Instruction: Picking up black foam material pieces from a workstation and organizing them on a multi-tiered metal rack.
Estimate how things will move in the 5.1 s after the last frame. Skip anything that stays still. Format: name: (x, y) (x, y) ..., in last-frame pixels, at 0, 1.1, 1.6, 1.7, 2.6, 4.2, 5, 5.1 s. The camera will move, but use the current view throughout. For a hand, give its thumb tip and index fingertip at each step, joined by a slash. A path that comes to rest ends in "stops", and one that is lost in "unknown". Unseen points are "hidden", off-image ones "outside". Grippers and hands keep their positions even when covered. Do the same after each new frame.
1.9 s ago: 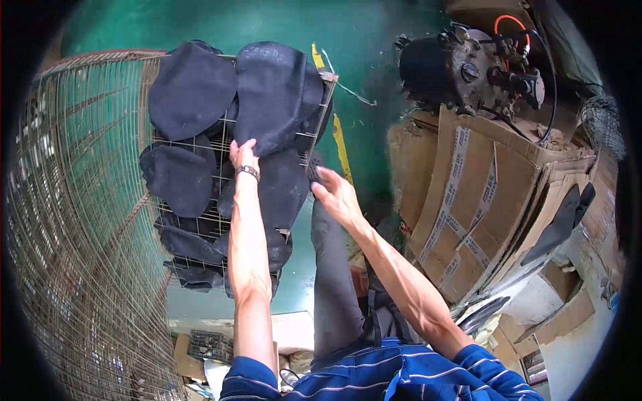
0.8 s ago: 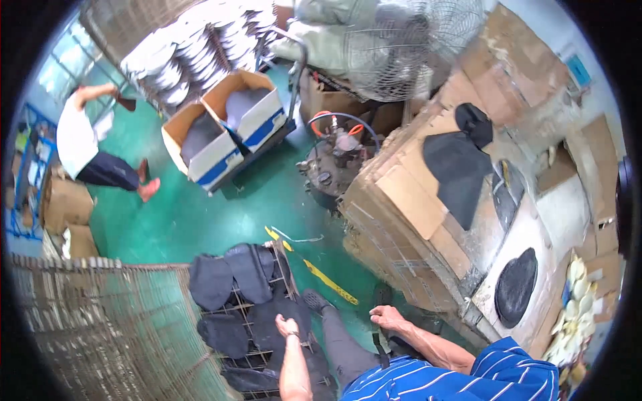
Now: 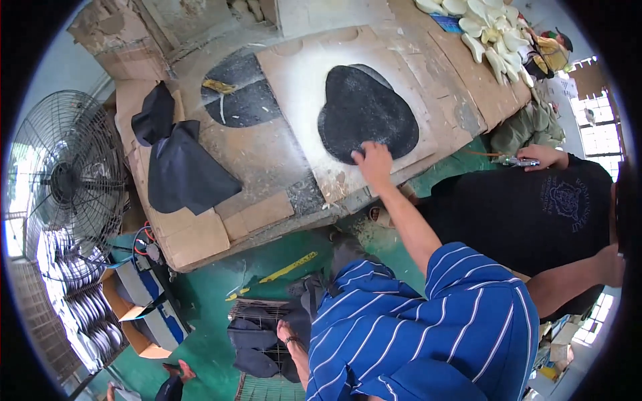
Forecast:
black foam saddle-shaped piece: (367, 115) (274, 57) (235, 323) (239, 346) (235, 359) (220, 374) (250, 364) (250, 364)
metal wire grid shelf: hidden hidden hidden hidden (311, 396) (284, 343) stops
left hand: (287, 320)/(283, 317) (261, 286)/(250, 276) (292, 346)/(284, 344) (304, 372)/(298, 374) outside (228, 390)/(225, 390) (274, 380)/(279, 381) (271, 376)/(277, 377)
right hand: (356, 155)/(363, 147) (258, 28)/(260, 21) (213, 324)/(207, 317) (227, 344)/(223, 341) (228, 376)/(220, 369) (210, 363)/(209, 356) (251, 307)/(251, 300) (252, 306)/(251, 297)

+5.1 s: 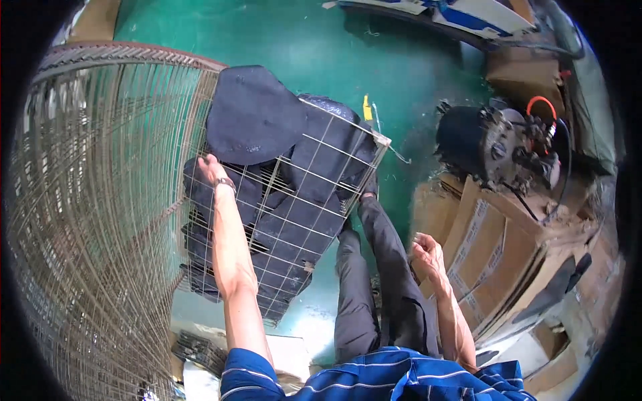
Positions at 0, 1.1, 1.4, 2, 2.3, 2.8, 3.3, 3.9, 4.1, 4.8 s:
black foam saddle-shaped piece: hidden (475, 368) (475, 363) (532, 379) (501, 390) (321, 366) (188, 241) (206, 212) (223, 215) (223, 215)
left hand: (207, 153)/(200, 157) (326, 305)/(324, 294) (348, 303)/(349, 289) (470, 388)/(474, 376) (487, 393)/(493, 380) (333, 359)/(321, 344) (195, 254)/(192, 246) (229, 244)/(237, 244) (263, 246)/(269, 252) (336, 286)/(330, 282)
right hand: (415, 246)/(418, 238) (459, 364)/(459, 367) (462, 365)/(462, 364) (540, 384)/(542, 380) (514, 387)/(516, 384) (391, 365)/(404, 339) (400, 317)/(409, 298) (387, 338)/(377, 321) (427, 378)/(414, 361) (463, 350)/(468, 344)

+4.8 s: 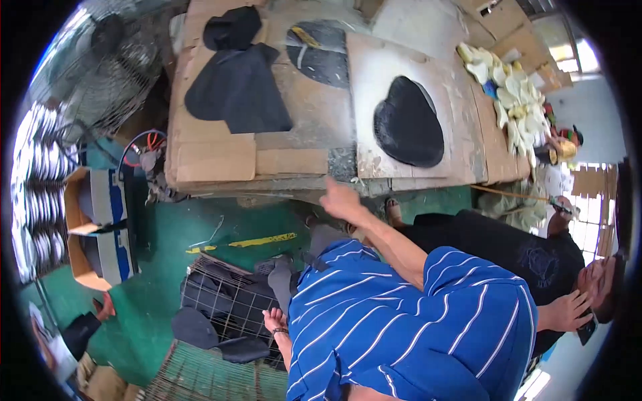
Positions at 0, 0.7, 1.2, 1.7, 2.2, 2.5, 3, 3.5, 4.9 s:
black foam saddle-shaped piece: (408, 123) (408, 123) (408, 123) (408, 123) (408, 123) (408, 123) (415, 123) (413, 95) (250, 384)
left hand: (260, 308)/(267, 306) (244, 277)/(244, 278) (238, 304)/(240, 304) (244, 299)/(241, 298) (255, 318)/(254, 317) (251, 302)/(248, 303) (248, 292)/(244, 292) (258, 281)/(251, 280) (267, 365)/(263, 367)
right hand: (327, 199)/(330, 183) (370, 198)/(385, 173) (382, 188)/(378, 175) (383, 182)/(381, 177) (382, 190)/(393, 175) (377, 214)/(378, 217) (399, 146)/(404, 140) (412, 82)/(412, 82) (249, 337)/(239, 323)

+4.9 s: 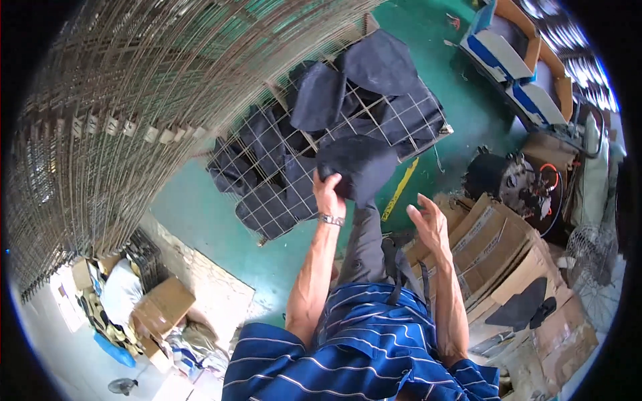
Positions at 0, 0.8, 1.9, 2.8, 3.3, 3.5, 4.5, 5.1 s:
black foam saddle-shaped piece: (356, 166) (262, 135) (270, 133) stops
black foam saddle-shaped piece: (430, 380) (430, 380) (430, 380) (430, 376) (487, 394) (495, 384) (276, 221) (207, 185)
left hand: (339, 177)/(328, 159) (292, 172)/(283, 173) (378, 214)/(375, 210) (373, 235)/(369, 222) (450, 309)/(450, 299) (458, 349)/(457, 345) (278, 236)/(275, 236) (213, 195)/(213, 198)
right hand: (411, 210)/(421, 197) (399, 216)/(401, 206) (434, 323)/(435, 318) (420, 372)/(419, 372) (494, 393)/(491, 393) (507, 373)/(508, 372) (352, 243)/(358, 226) (381, 219)/(380, 211)

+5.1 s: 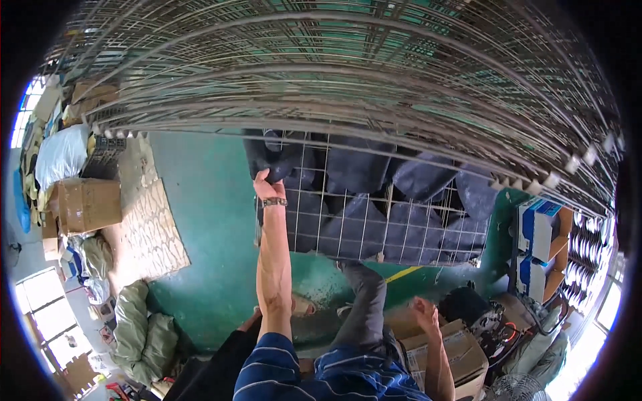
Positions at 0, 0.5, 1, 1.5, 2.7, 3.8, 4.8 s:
black foam saddle-shaped piece: outside outside outside outside outside outside (324, 302)
left hand: (267, 169)/(264, 172) (299, 174)/(279, 178) (327, 256)/(320, 251) (365, 270)/(357, 263) (400, 321)/(400, 308) outside (303, 314)/(299, 296)
right hand: (414, 307)/(416, 300) (407, 309)/(409, 304) (468, 345)/(466, 329) (421, 398)/(423, 389) outside outside (362, 295)/(366, 288)

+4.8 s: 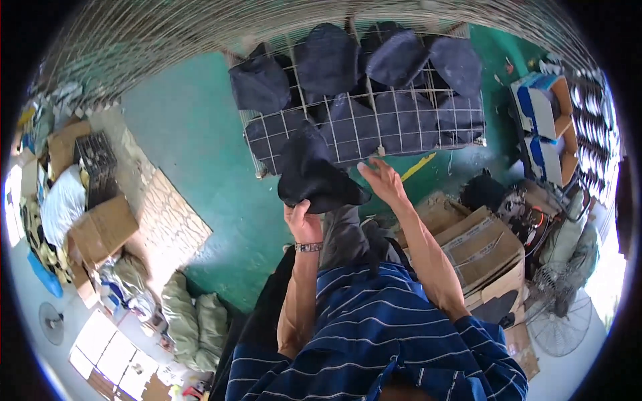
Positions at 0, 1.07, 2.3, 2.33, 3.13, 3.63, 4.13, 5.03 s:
black foam saddle-shaped piece: (314, 174) (270, 142) (282, 140) (282, 140) (282, 140) (282, 140) (282, 140) hidden
black foam saddle-shaped piece: (408, 361) (408, 361) (408, 361) (408, 361) (406, 364) (436, 380) (477, 351) (477, 320)
black foam saddle-shaped piece: hidden hidden hidden hidden hidden (401, 359) (440, 358) (440, 357)
left hand: (304, 202)/(295, 184) (284, 167)/(277, 174) (328, 161)/(322, 163) (332, 161)/(327, 165) (434, 212)/(434, 202) (444, 243)/(443, 235) (470, 324)/(465, 322) (481, 293)/(480, 292)
right hand: (358, 170)/(365, 167) (353, 178)/(359, 177) (453, 270)/(449, 260) (454, 277)/(451, 268) (393, 343)/(391, 344) (434, 381)/(432, 381) (485, 360)/(485, 357) (457, 334)/(459, 331)

